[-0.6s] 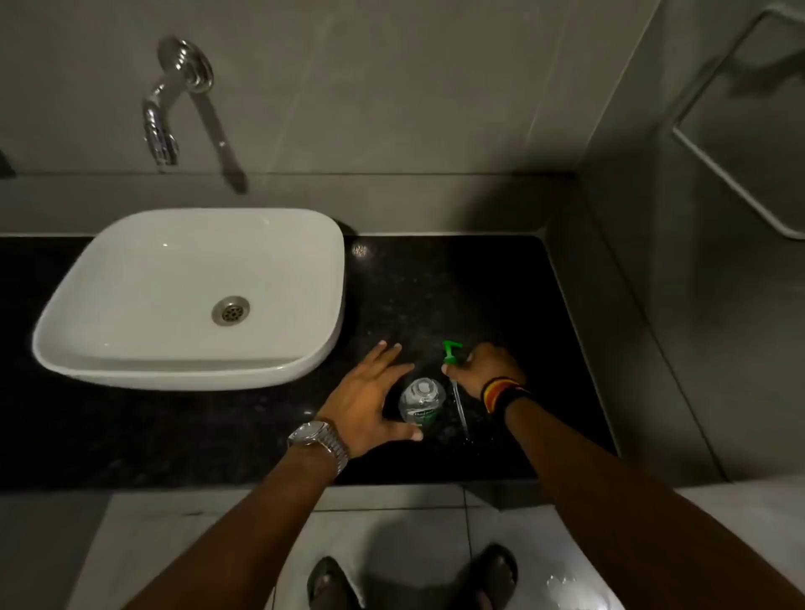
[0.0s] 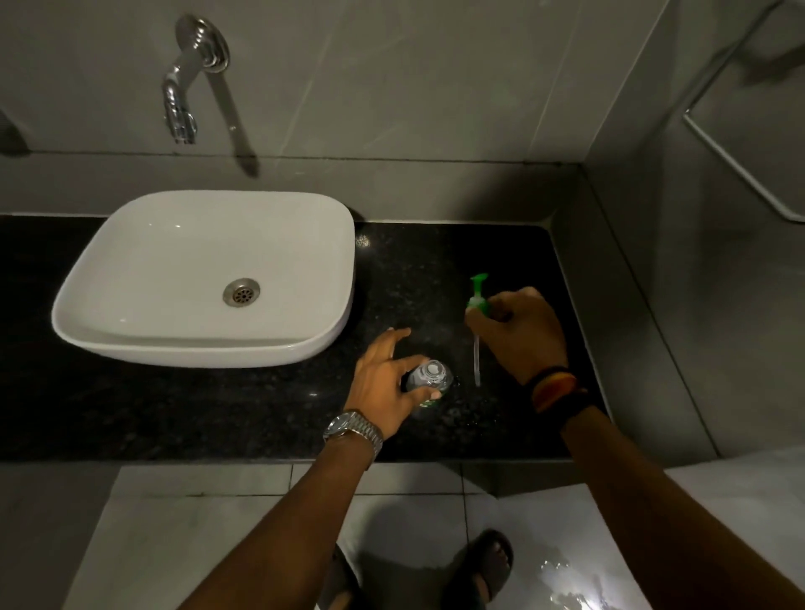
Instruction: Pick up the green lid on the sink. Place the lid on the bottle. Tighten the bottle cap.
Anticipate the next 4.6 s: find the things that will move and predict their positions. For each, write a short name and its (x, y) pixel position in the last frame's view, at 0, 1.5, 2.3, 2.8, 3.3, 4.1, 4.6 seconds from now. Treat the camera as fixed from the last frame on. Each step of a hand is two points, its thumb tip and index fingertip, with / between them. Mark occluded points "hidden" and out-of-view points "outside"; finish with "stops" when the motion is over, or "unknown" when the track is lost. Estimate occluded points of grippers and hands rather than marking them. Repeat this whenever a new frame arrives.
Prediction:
green pump lid with tube: (478, 299) (440, 356) (438, 364) stops
right hand: (468, 309)/(482, 324) (423, 371)/(439, 357) (418, 374)/(445, 366) (424, 378)/(438, 364) (414, 373)/(438, 360) (423, 375)/(437, 367) (427, 373)/(442, 364)

